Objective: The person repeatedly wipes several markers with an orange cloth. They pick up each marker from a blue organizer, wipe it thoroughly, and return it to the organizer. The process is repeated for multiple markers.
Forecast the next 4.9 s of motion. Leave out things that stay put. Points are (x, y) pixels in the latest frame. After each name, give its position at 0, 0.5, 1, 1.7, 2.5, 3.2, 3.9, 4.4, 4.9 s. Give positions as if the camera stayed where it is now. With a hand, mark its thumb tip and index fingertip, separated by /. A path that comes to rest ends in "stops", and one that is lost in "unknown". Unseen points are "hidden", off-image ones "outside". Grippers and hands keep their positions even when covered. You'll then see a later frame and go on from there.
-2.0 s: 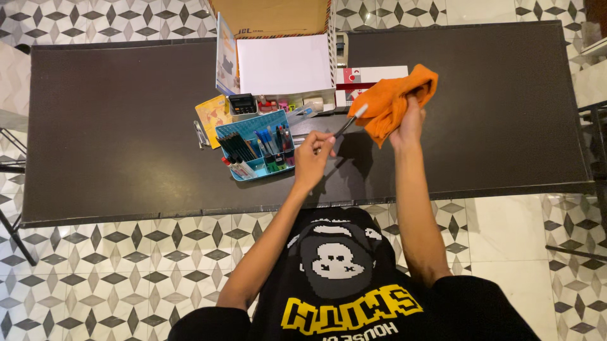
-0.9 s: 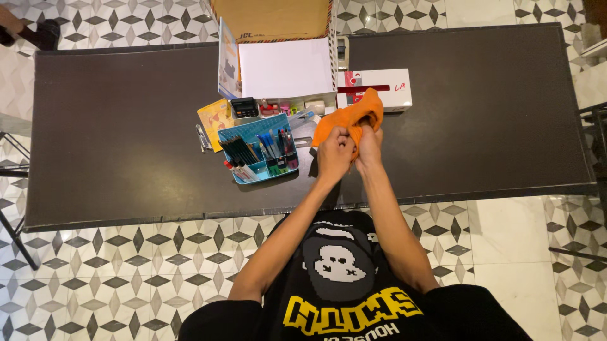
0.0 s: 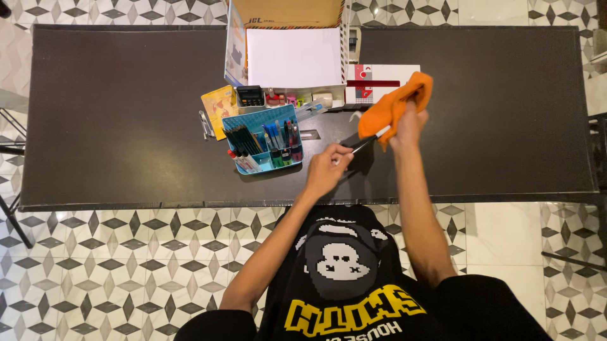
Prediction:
orange cloth: (394, 107) (376, 112) (344, 144) (331, 115) (342, 123) (365, 109) (378, 92) (342, 97) (345, 98)
black marker with white ends: (360, 146) (341, 133) (328, 123) hidden hidden (359, 134) (353, 87) (352, 104) (351, 119)
left hand: (350, 155)/(349, 151) (330, 124)/(326, 126) (331, 116)/(327, 111) (320, 133)/(321, 130) (342, 147)/(335, 152) (355, 148)/(349, 151) (341, 119)/(337, 127) (349, 118)/(345, 122) (354, 122)/(348, 130)
right hand: (409, 97)/(405, 92) (389, 109)/(386, 94) (353, 144)/(346, 135) (343, 121)/(339, 111) (353, 124)/(350, 117) (382, 100)/(379, 93) (393, 86)/(392, 74) (352, 101)/(347, 95) (358, 88)/(352, 86)

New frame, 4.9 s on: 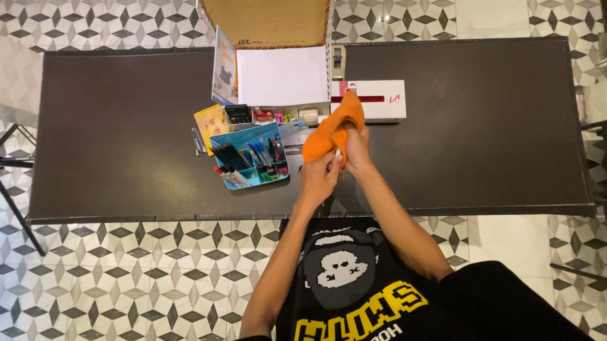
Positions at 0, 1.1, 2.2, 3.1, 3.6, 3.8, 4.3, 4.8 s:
orange cloth: (333, 129) (363, 120) (330, 136) (370, 117) (340, 125) (337, 128) (350, 130) (382, 118)
black marker with white ends: (338, 154) (321, 133) hidden (331, 158) (320, 145) (326, 145) (348, 150) (345, 133)
left hand: (340, 158)/(335, 165) (313, 160)/(316, 166) (338, 162)/(332, 166) (328, 163)/(333, 160) (331, 152)/(319, 144) (333, 153)/(323, 141) (349, 162)/(343, 153) (336, 152)/(325, 147)
right hand: (346, 119)/(339, 117) (381, 113)/(380, 102) (348, 127)/(339, 119) (392, 105)/(387, 91) (359, 121)/(354, 107) (355, 124)/(350, 111) (368, 129)/(362, 117) (406, 107)/(395, 100)

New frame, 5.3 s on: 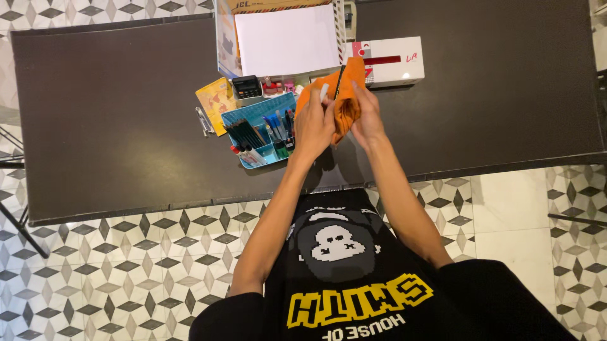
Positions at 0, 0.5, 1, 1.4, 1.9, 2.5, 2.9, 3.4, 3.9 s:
orange cloth: (341, 95) (339, 96) (352, 91) (395, 67) (367, 84) (341, 91) (346, 91) (348, 96) (389, 102)
black marker with white ends: (338, 87) (332, 102) (349, 106) (358, 106) (338, 81) (335, 95) (344, 100) (347, 110) (335, 104)
left hand: (334, 102)/(324, 97) (332, 115)/(328, 102) (354, 116)/(343, 110) (350, 127)/(339, 119) (334, 98)/(323, 88) (337, 111)/(329, 92) (345, 112)/(339, 102) (351, 120)/(341, 112) (331, 122)/(320, 113)
right hand: (357, 83)/(343, 77) (344, 90)/(339, 88) (369, 73)/(361, 72) (418, 51)/(412, 44) (385, 69)/(379, 64) (349, 82)/(342, 80) (358, 77)/(350, 82) (368, 76)/(360, 79) (399, 82)/(399, 53)

